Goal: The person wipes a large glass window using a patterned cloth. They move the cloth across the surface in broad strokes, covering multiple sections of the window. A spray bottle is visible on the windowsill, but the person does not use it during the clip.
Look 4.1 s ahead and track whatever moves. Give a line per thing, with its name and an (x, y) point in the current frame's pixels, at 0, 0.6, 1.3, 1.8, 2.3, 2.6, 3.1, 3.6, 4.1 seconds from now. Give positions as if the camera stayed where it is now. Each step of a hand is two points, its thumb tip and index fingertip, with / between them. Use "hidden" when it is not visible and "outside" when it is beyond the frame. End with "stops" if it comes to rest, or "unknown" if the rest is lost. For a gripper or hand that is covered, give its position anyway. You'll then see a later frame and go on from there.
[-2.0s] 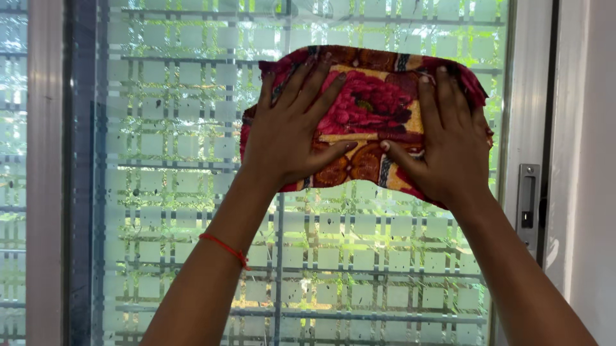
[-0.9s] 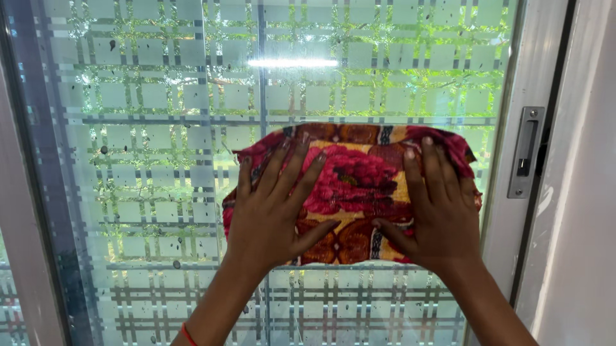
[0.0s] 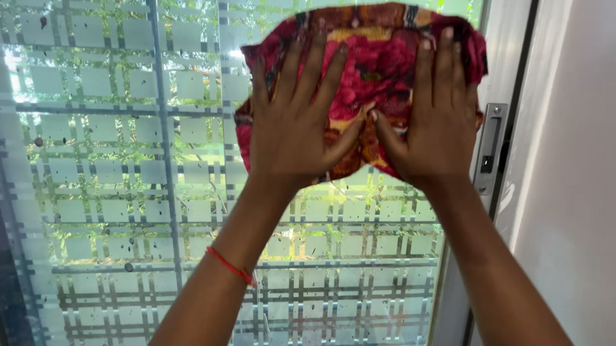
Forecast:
red floral patterned cloth: (364, 89) (371, 167) (309, 219) (202, 69) (189, 158) (186, 228) (165, 258) (52, 89) (63, 154)
left hand: (362, 116)/(340, 43) (368, 190)/(349, 127) (291, 239)/(284, 184) (183, 97)/(145, 17) (170, 177)/(134, 110) (161, 250)/(133, 191) (143, 281)/(127, 226) (35, 125)/outside (46, 178)/outside
right hand: (375, 111)/(430, 41) (378, 178)/(432, 134) (315, 225)/(370, 177) (238, 95)/(268, 21) (218, 193)/(242, 128) (212, 257)/(236, 198) (182, 273)/(210, 210) (78, 110)/(81, 30) (96, 185)/(111, 122)

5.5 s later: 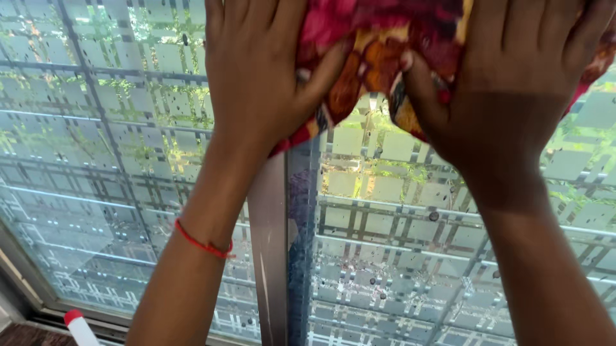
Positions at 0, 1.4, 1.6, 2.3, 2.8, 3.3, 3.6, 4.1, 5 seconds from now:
red floral patterned cloth: (395, 24) (367, 282) (362, 323) (409, 249) (358, 289) (401, 223) (382, 231) (439, 213) (415, 122)
left hand: (337, 57)/outside (328, 293)/(307, 255) (330, 332)/(313, 296) (372, 261)/(349, 213) (332, 278)/(308, 242) (360, 233)/(329, 184) (336, 226)/(309, 183) (408, 225)/(394, 171) (373, 137)/(340, 71)
right hand: (429, 81)/(494, 8) (379, 293)/(413, 266) (375, 335)/(404, 312) (420, 275)/(473, 243) (370, 308)/(402, 279) (408, 243)/(461, 210) (386, 251)/(436, 206) (443, 245)/(508, 210) (432, 160)/(477, 100)

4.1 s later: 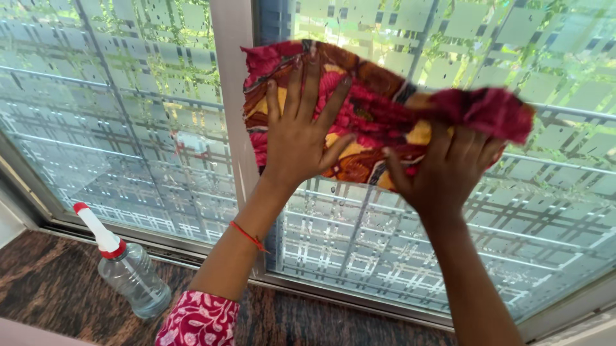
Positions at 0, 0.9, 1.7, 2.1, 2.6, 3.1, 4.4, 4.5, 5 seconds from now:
red floral patterned cloth: (380, 117) (359, 26) (300, 128) (362, 92) (342, 137) (411, 116) (448, 186) (461, 177) (505, 164)
left hand: (355, 127)/(344, 76) (326, 41)/outside (290, 127)/(265, 94) (334, 101)/(310, 43) (338, 136)/(316, 89) (385, 125)/(367, 70) (434, 187)/(419, 140) (446, 177)/(434, 127) (474, 179)/(463, 129)
right hand: (383, 147)/(436, 116) (373, 64)/(409, 5) (311, 141)/(331, 105) (374, 123)/(417, 85) (348, 156)/(370, 118) (425, 141)/(469, 105) (463, 204)/(494, 174) (477, 199)/(508, 166) (514, 179)/(564, 145)

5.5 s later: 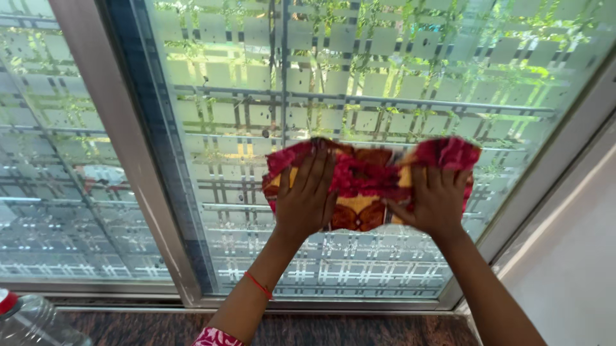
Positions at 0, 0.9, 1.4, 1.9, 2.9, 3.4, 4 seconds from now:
red floral patterned cloth: (371, 183) (410, 187) (512, 81) (515, 131) (441, 241) (365, 168) (331, 159)
left hand: (338, 187)/(331, 153) (383, 185)/(391, 153) (477, 103)/(490, 49) (498, 144)/(511, 103) (419, 253)/(415, 248) (340, 176)/(334, 148) (291, 174)/(288, 139)
right hand: (387, 197)/(417, 167) (418, 210)/(460, 175) (501, 67)/(597, 25) (522, 128)/(593, 112) (446, 238)/(460, 220) (369, 167)/(415, 143) (333, 161)/(381, 140)

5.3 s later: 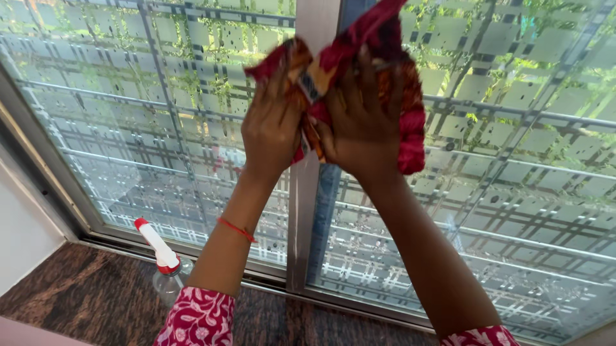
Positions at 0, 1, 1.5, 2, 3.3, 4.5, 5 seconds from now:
red floral patterned cloth: (339, 91) (333, 83) (325, 191) (313, 245) (316, 271) (454, 271) (494, 283)
left hand: (298, 102)/(293, 107) (298, 111)/(298, 83) (300, 212)/(294, 195) (290, 249)/(286, 234) (320, 276)/(308, 252) (475, 262)/(470, 245) (466, 270)/(474, 255)
right hand: (318, 119)/(336, 89) (315, 109)/(332, 79) (296, 205)/(317, 185) (300, 264)/(314, 249) (321, 270)/(322, 255) (465, 275)/(479, 267) (506, 285)/(525, 266)

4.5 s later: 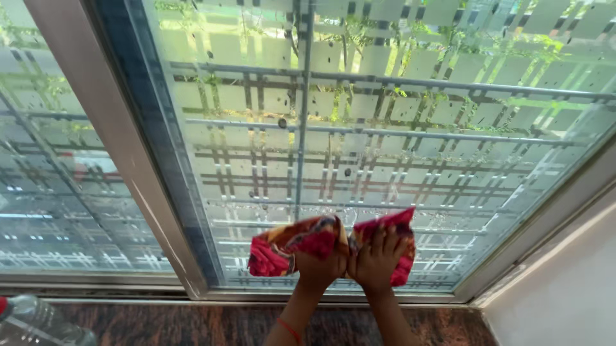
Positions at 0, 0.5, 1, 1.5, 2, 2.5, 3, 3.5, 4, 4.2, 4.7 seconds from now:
red floral patterned cloth: (337, 247) (379, 251) (496, 152) (452, 243) (425, 275) (560, 117) (545, 188) (462, 272) (440, 282) (438, 248) (384, 175)
left hand: (345, 236)/(340, 220) (356, 243)/(360, 227) (481, 157)/(474, 141) (466, 238)/(460, 226) (437, 280)/(444, 266) (580, 134)/(597, 112) (563, 189)/(568, 175) (479, 271)/(491, 254) (446, 296)/(454, 278) (421, 263)/(425, 248) (367, 187)/(362, 160)
right hand: (354, 248)/(367, 237) (389, 250)/(404, 228) (519, 144)/(550, 115) (456, 242)/(486, 224) (430, 275)/(448, 267) (600, 109)/outside (548, 186)/outside (472, 267)/(505, 254) (441, 272)/(479, 258) (440, 236)/(488, 218) (398, 170)/(461, 139)

